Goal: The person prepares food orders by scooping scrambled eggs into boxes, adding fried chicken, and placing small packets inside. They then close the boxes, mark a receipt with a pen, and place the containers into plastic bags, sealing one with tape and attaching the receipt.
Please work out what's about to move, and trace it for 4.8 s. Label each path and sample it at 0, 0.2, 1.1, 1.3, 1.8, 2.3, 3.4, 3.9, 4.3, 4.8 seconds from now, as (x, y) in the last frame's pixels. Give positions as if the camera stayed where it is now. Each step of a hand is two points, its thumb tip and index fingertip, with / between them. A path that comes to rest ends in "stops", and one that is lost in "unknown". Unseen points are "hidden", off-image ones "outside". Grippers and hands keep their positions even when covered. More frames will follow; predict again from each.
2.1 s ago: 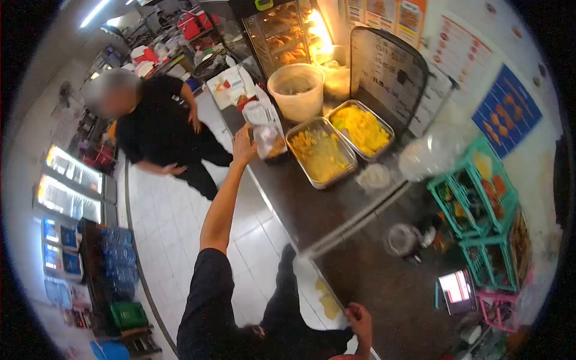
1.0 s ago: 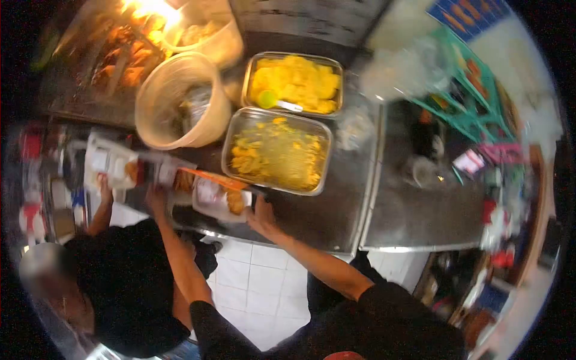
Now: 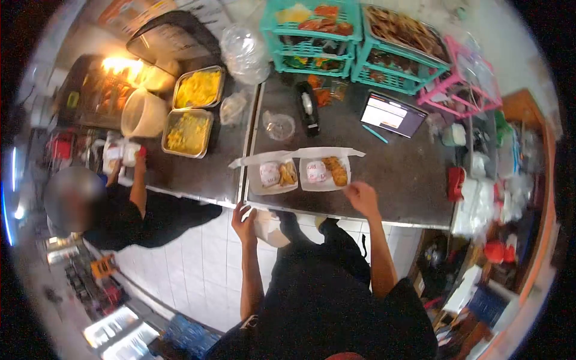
long printed paper receipt: (268, 228) (300, 210) (294, 226) (258, 208) (185, 214) (183, 194) (186, 200) (187, 197) (175, 161) (208, 207)
green serving scoop with metal handle: (184, 104) (184, 104) (184, 104) (184, 104) (184, 104) (184, 103) (205, 99) (203, 94) (205, 91) (262, 170)
left hand: (255, 210)/(242, 201) (280, 199)/(266, 185) (257, 202)/(280, 162) (220, 186)/(242, 154) (176, 211)/(185, 200) (179, 187)/(189, 183) (181, 195)/(190, 189) (183, 189)/(192, 185) (165, 150)/(174, 146) (201, 197)/(212, 193)
right hand: (346, 192)/(349, 185) (304, 229)/(304, 209) (325, 267)/(323, 248) (303, 266)/(299, 247) (192, 126)/(195, 122) (186, 103)/(188, 101) (207, 97)/(209, 96) (205, 94)/(208, 95) (205, 85)/(205, 88) (272, 179)/(270, 182)

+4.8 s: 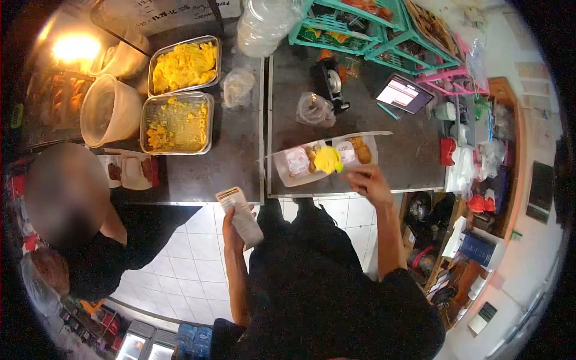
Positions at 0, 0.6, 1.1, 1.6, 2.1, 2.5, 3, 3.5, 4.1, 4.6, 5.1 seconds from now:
long printed paper receipt: (240, 216) (280, 202) (241, 202) (234, 212) (236, 212) (252, 209) (248, 212) (243, 205) (244, 208) (270, 205) (273, 194)
green serving scoop with metal handle: (331, 163) (296, 162) (219, 90) (199, 78) (205, 77) (203, 74) (203, 77) (202, 82) (225, 54) (367, 163) (315, 112)
left hand: (229, 207)/(238, 197) (273, 191)/(282, 187) (234, 194)/(244, 188) (229, 207)/(240, 202) (230, 206)/(241, 199) (246, 201)/(256, 196) (240, 206)/(251, 199) (236, 197)/(247, 192) (233, 206)/(242, 199) (257, 195)/(267, 183) (252, 186)/(271, 169)
right hand: (350, 174)/(343, 176) (307, 180)/(305, 175) (240, 101)/(240, 101) (215, 74)/(216, 73) (218, 73)/(219, 74) (221, 73)/(220, 73) (222, 67)/(217, 68) (214, 72)/(214, 72) (254, 58)/(251, 60) (373, 178)/(371, 174) (338, 133)/(336, 127)

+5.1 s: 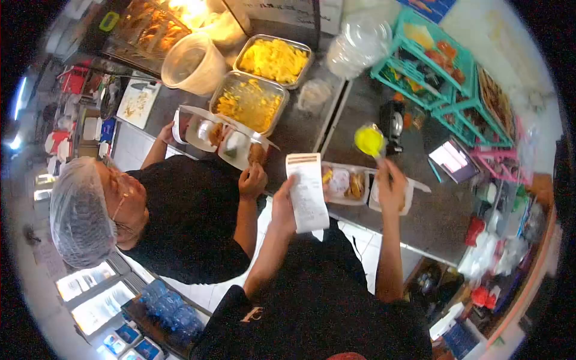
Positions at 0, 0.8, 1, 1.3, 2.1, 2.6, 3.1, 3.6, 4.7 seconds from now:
long printed paper receipt: (307, 192) (256, 177) (260, 180) (267, 185) (287, 201) (362, 223) (342, 244) (323, 238) (282, 223)
green serving scoop with metal handle: (370, 141) (295, 77) (295, 77) (295, 77) hidden hidden hidden hidden hidden
small clear bag of greens: hidden hidden hidden hidden (401, 170) (366, 233) (340, 227) (332, 228) hidden
small clear bag of greens: hidden hidden hidden hidden hidden hidden hidden (349, 242) (180, 49)
left hand: (293, 176)/(315, 171) (248, 188)/(261, 183) (262, 204)/(271, 202) (261, 202)/(273, 201) (285, 200)/(297, 190) (374, 240)/(371, 230) (350, 231)/(346, 222) (325, 226)/(326, 221) (275, 213)/(290, 201)
right hand: (383, 165)/(382, 160) (200, 45)/(197, 40) (196, 78)/(193, 77) (198, 84)/(198, 81) (408, 186)/(409, 153) (379, 239)/(380, 226) (391, 199)/(398, 192) (348, 233)/(350, 212) (179, 49)/(190, 30)

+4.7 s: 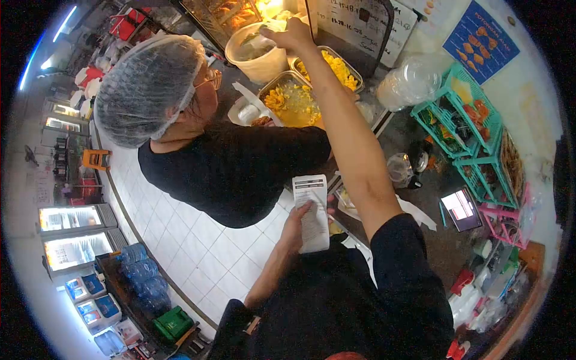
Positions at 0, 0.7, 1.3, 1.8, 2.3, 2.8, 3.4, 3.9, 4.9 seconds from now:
long printed paper receipt: (311, 213) (399, 242) (413, 261) (405, 245) (397, 230) (428, 229) (466, 213) (459, 213) (395, 226)
left hand: (310, 202)/(323, 197) (402, 209)/(420, 199) (420, 226)/(438, 213) (412, 206)/(433, 196) (407, 198)/(424, 190) (440, 202)/(451, 196) (470, 196)/(473, 187) (459, 193)/(467, 184) (385, 210)/(397, 191)
right hand: (271, 30)/(284, 18) (392, 275)/(401, 256) (404, 288)/(415, 271) (397, 278)/(409, 258) (386, 263)/(400, 245) (410, 270)/(419, 255) (486, 179)/(491, 176) (487, 171)/(494, 170) (478, 224)/(476, 224)

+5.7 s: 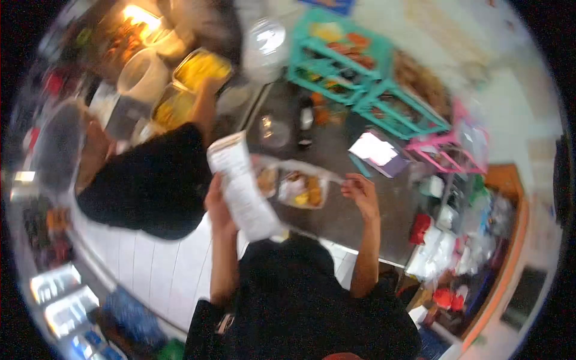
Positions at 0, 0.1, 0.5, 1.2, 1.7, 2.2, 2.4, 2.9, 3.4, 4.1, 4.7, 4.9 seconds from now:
long printed paper receipt: (243, 187) (251, 188) (262, 189) (236, 200) (242, 195) (257, 189) (269, 183) (265, 193) (252, 200) (223, 205) (202, 212) (200, 212)
brown seasoning packet: hidden hidden hidden (434, 79) (316, 187) (293, 177) stops
small clear packet of dark sauce: hidden hidden hidden hidden hidden hidden hidden hidden hidden (315, 210) (294, 210) (294, 212)
left hand: (217, 173)/(245, 156) (227, 173)/(250, 156) (238, 173)/(253, 156) (211, 189)/(226, 168) (212, 181)/(238, 162) (225, 169)/(256, 152) (240, 167)/(268, 152) (237, 177)/(254, 159) (221, 186)/(243, 166) (194, 194)/(214, 173) (174, 201)/(194, 179) (172, 202)/(192, 180)
right hand: (352, 180)/(349, 175) (381, 162)/(379, 158) (428, 82)/(432, 79) (433, 86)/(442, 82) (320, 195)/(322, 185) (379, 163)/(381, 153) (434, 116)/(437, 111) (405, 112)/(405, 105) (398, 104)/(411, 99) (310, 202)/(309, 201) (274, 216)/(274, 208) (272, 220)/(273, 212)

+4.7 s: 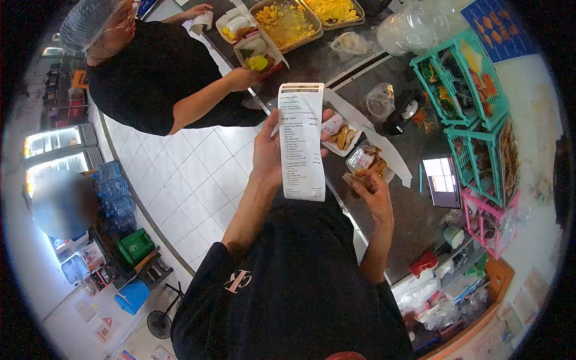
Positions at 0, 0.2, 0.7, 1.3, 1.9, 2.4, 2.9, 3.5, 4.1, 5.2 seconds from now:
long printed paper receipt: (302, 142) (299, 141) (287, 141) (296, 143) (309, 147) (320, 146) (398, 193) (392, 207) stops
small clear packet of dark sauce: (355, 182) (353, 184) (357, 143) (366, 164) (367, 166) (367, 166) (368, 164) stops
teal pen: (420, 177) (420, 177) (420, 177) (420, 177) (420, 177) (420, 177) (420, 177) (420, 177) (406, 238) (393, 221)
left hand: (274, 110)/(314, 101) (270, 109)/(311, 100) (259, 112)/(296, 99) (267, 110)/(308, 101) (281, 110)/(325, 104) (296, 113)/(339, 109) (409, 192)/(410, 189) (382, 213)/(393, 204) (381, 214)/(391, 197) (379, 214)/(390, 198)
right hand: (354, 183)/(356, 175) (350, 186)/(352, 178) (351, 155)/(364, 141) (351, 173)/(365, 153) (359, 176)/(370, 158) (365, 180)/(376, 160) (384, 221)/(390, 209) (412, 206)/(414, 207) (408, 235)/(408, 235) (393, 219)/(395, 218)

